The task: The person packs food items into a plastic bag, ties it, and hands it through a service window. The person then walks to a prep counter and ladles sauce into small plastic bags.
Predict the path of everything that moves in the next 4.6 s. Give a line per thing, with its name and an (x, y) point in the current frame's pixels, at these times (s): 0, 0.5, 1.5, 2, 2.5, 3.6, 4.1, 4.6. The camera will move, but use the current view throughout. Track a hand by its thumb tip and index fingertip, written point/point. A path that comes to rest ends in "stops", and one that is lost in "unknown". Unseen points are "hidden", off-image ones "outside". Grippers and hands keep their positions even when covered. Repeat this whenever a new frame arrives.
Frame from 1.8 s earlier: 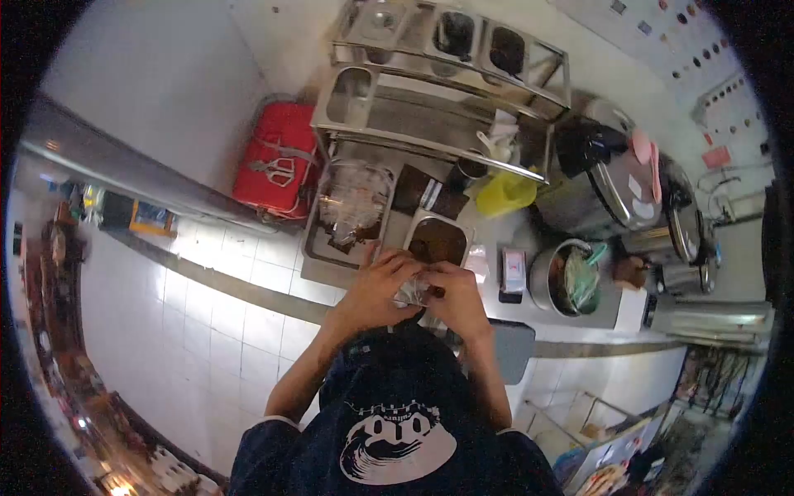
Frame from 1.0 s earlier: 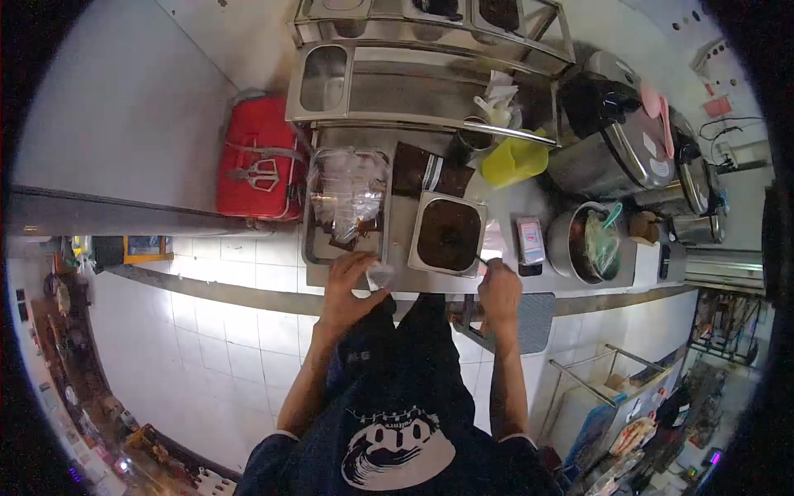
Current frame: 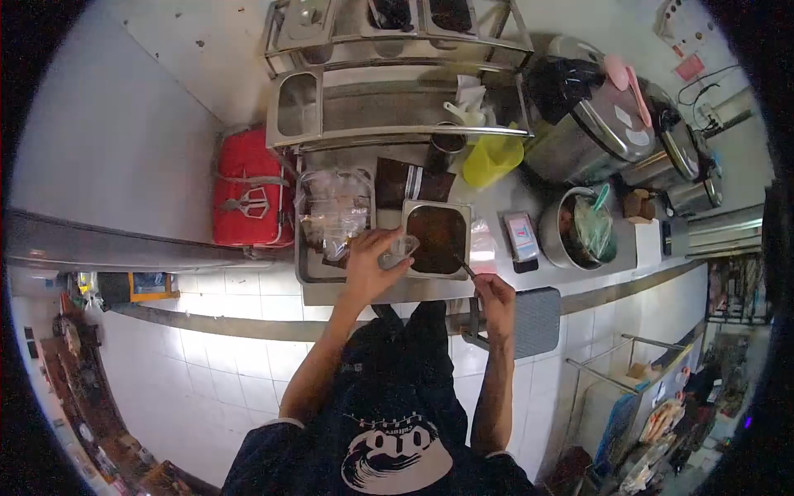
black long-handled measuring scoop: (460, 263) (480, 251) (485, 240) (484, 238) (463, 264) hidden (463, 258) (463, 258)
small clear plastic bag: (397, 252) (410, 238) (435, 232) (431, 232) (419, 227) (374, 245) (348, 305) (323, 241)
left hand: (409, 261)/(401, 231) (420, 252)/(411, 221) (444, 247)/(435, 214) (441, 245)/(432, 211) (429, 241)/(414, 196) (373, 242)/(374, 234) (336, 290)/(333, 292) (320, 245)/(310, 235)
right hand: (477, 281)/(473, 283) (501, 279)/(497, 279) (518, 279)/(519, 270) (516, 272)/(517, 268) (469, 266)/(473, 256) (388, 248)/(392, 242) (376, 306)/(378, 304) (491, 256)/(497, 254)

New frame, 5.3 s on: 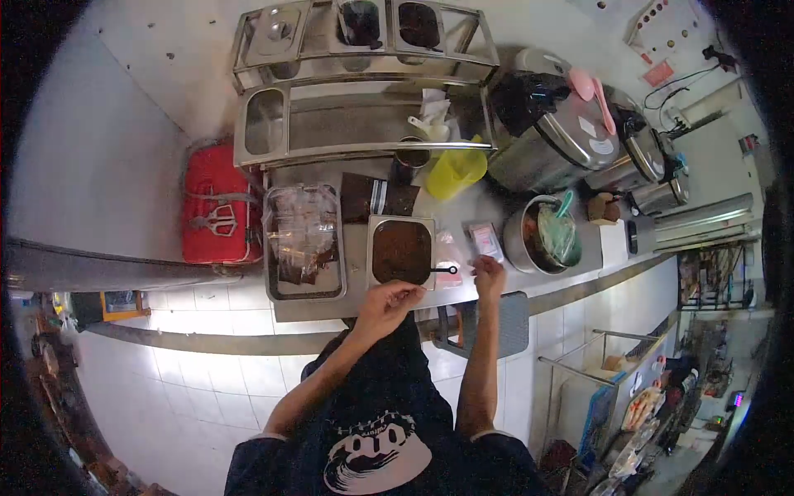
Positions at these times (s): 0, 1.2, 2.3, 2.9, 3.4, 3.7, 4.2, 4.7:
black long-handled measuring scoop: (429, 270) (429, 270) (429, 270) (429, 270) (413, 279) (421, 261) (411, 283) (433, 274)
small clear plastic bag: (471, 257) (393, 303) (355, 297) (381, 324) (340, 308) (330, 305) (340, 296) (364, 271)
left hand: (415, 296)/(415, 289) (392, 309)/(388, 299) (340, 303)/(325, 266) (384, 335)/(381, 298) (357, 318)/(345, 292) (344, 315)/(331, 289) (351, 306)/(340, 280) (375, 278)/(364, 252)
right hand: (475, 263)/(477, 261) (402, 307)/(401, 290) (386, 302)/(385, 288) (393, 321)/(387, 307) (427, 280)/(435, 277) (442, 273)/(442, 266) (438, 289)/(436, 291) (452, 292)/(451, 295)

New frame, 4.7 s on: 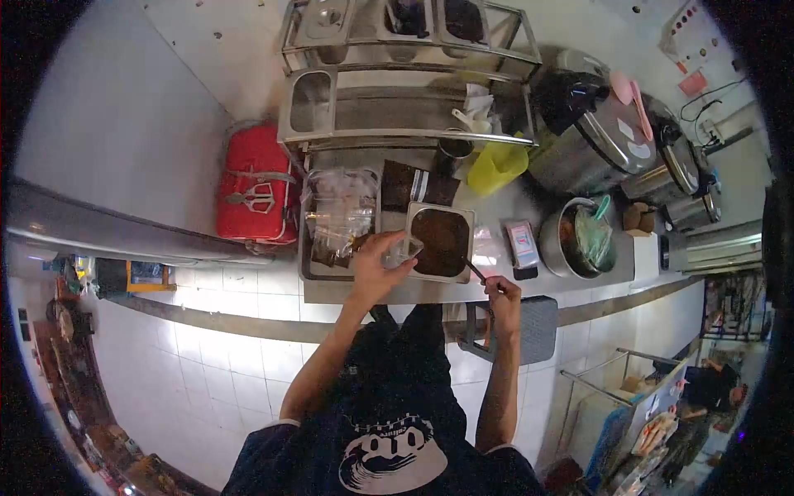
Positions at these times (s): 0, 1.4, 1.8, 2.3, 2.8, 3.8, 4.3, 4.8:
black long-handled measuring scoop: (469, 265) (502, 250) (490, 256) (508, 239) hidden hidden (465, 267) (465, 267)
small clear plastic bag: (401, 252) (445, 240) (444, 244) (445, 238) (427, 235) (381, 257) (287, 266) (326, 241)
left hand: (412, 261)/(403, 232) (458, 255)/(451, 218) (457, 253)/(449, 219) (458, 250)/(450, 216) (436, 246)/(422, 207) (376, 254)/(375, 248) (279, 261)/(280, 263) (327, 239)/(320, 226)
right hand: (487, 284)/(485, 287) (548, 285)/(551, 286) (535, 291)/(535, 286) (540, 273)/(533, 283) (435, 252)/(448, 231) (386, 256)/(390, 250) (443, 297)/(443, 295) (508, 254)/(512, 253)

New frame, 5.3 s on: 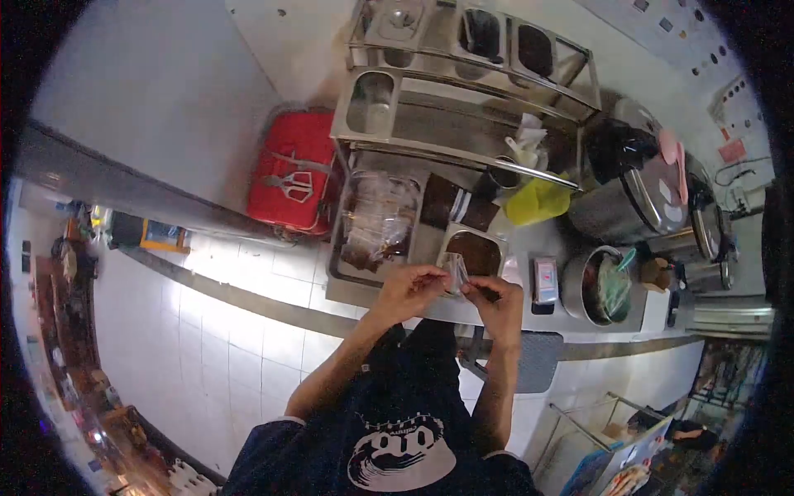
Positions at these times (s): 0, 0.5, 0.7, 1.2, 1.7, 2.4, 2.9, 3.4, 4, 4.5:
black long-handled measuring scoop: (494, 297) (494, 297) (494, 297) (494, 297) (494, 297) (494, 297) (490, 271) (476, 300) (497, 298) (523, 287)
small clear plastic bag: (457, 273) (422, 284) (419, 276) (432, 290) (451, 283) (421, 306) (396, 292) (415, 285) (442, 270) (470, 269)
left hand: (445, 283)/(444, 276) (417, 287)/(416, 283) (420, 291)/(415, 288) (419, 291)/(417, 282) (422, 284)/(413, 242) (432, 321)/(435, 289) (404, 307)/(401, 273) (421, 300)/(420, 269) (452, 285)/(449, 252) (473, 283)/(474, 251)
right hand: (465, 289)/(470, 280) (423, 296)/(434, 274) (431, 294)/(435, 275) (452, 290)/(458, 270) (460, 298)/(462, 285) (507, 294)/(511, 292) (505, 293)/(508, 286) (495, 313)/(493, 310) (513, 316)/(510, 317) (554, 321)/(548, 322)

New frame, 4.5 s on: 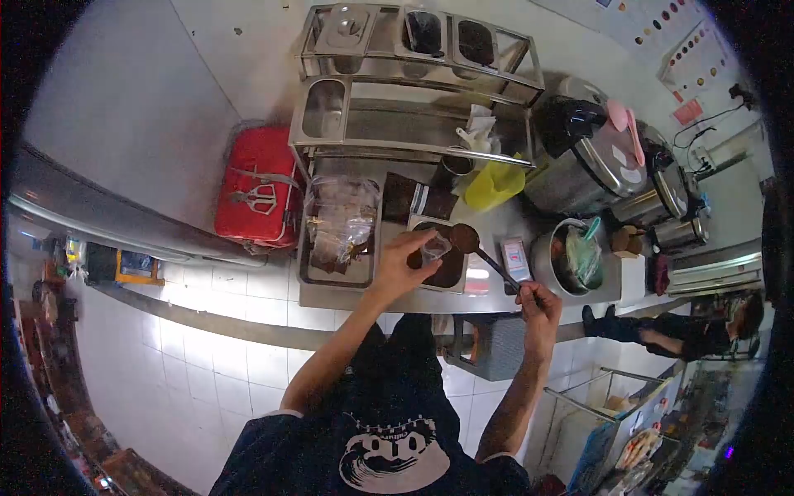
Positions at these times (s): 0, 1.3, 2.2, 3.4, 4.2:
black long-handled measuring scoop: (488, 260) (481, 263) hidden (459, 275) (459, 275)
small clear plastic bag: (433, 249) (437, 251) (432, 242) (385, 286) (339, 234)
left hand: (437, 263)/(433, 231) (448, 262)/(445, 228) (442, 254)/(435, 213) (377, 277)/(374, 275) (346, 244)/(329, 227)
right hand: (524, 287)/(519, 290) (525, 294)/(523, 284) (441, 257)/(457, 235) (398, 292)/(402, 286) (489, 272)/(496, 275)

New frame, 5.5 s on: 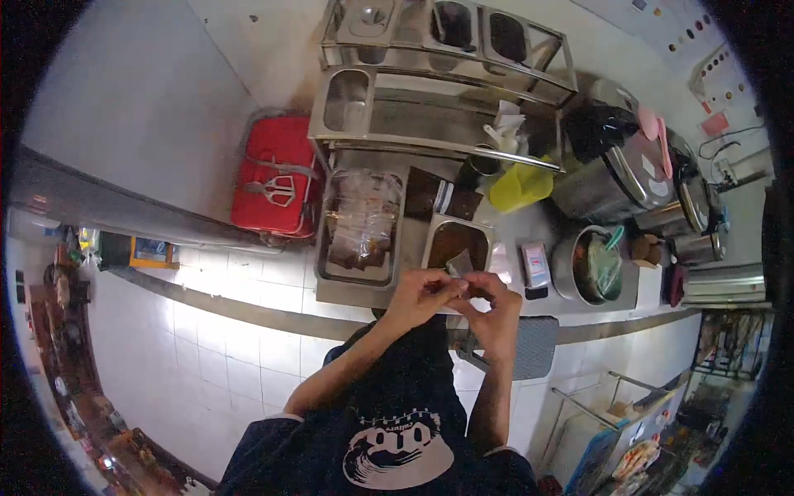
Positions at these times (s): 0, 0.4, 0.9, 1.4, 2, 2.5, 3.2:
black long-handled measuring scoop: hidden hidden hidden hidden hidden (474, 269) (465, 290)
small clear plastic bag: (459, 267) (454, 273) (454, 273) (452, 275) (423, 307) (387, 295) (408, 280)
left hand: (458, 286)/(455, 284) (453, 285)/(447, 280) (454, 287)/(442, 284) (438, 277)/(434, 236) (435, 324)/(441, 286) (399, 306)/(397, 272) (418, 293)/(417, 262)
right hand: (457, 295)/(472, 276) (462, 284)/(465, 274) (473, 276)/(479, 260) (467, 290)/(470, 270) (486, 288)/(492, 280) (492, 277)/(494, 275) (485, 299)/(482, 299)

